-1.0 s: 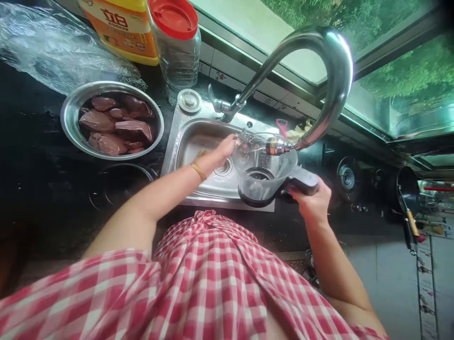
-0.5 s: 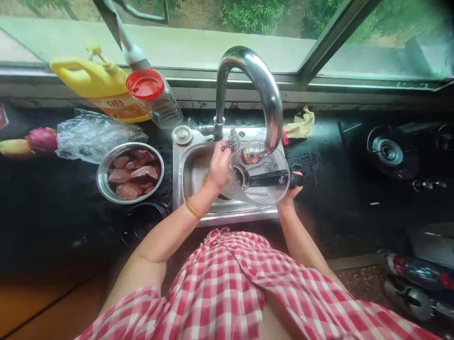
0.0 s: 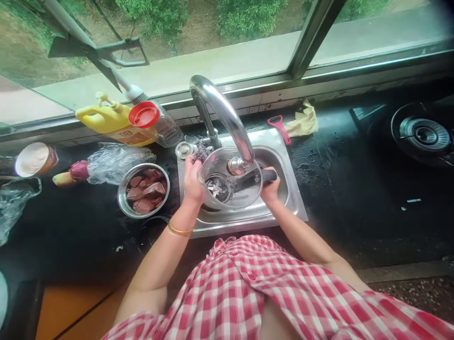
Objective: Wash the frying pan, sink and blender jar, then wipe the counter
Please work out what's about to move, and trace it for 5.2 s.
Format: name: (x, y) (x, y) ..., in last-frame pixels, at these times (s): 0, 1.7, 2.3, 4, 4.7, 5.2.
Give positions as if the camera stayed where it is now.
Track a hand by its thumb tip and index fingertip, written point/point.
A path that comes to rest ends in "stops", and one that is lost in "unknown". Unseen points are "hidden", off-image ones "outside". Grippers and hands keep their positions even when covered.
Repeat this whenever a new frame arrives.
clear blender jar with black handle: hidden (283, 200) (252, 196) (242, 195) (247, 199) (246, 199)
steel wool scrubber: (199, 154) (220, 196) (216, 212) stops
left hand: (199, 160)/(200, 154) (227, 191)/(226, 188) (223, 172)/(234, 170) (200, 142)/(190, 129) (255, 181)/(256, 178) (192, 146)/(181, 135)

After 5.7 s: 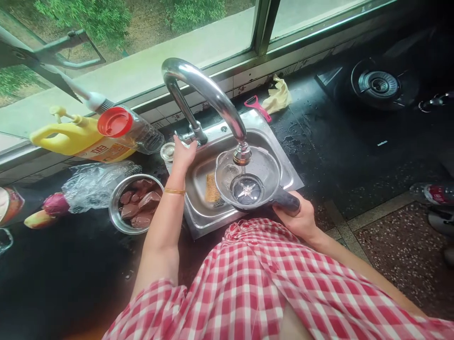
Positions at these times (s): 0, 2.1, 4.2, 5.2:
clear blender jar with black handle: (249, 179) (281, 215) (278, 221) (279, 220)
right hand: (275, 206)/(278, 202) (311, 254)/(320, 255) stops

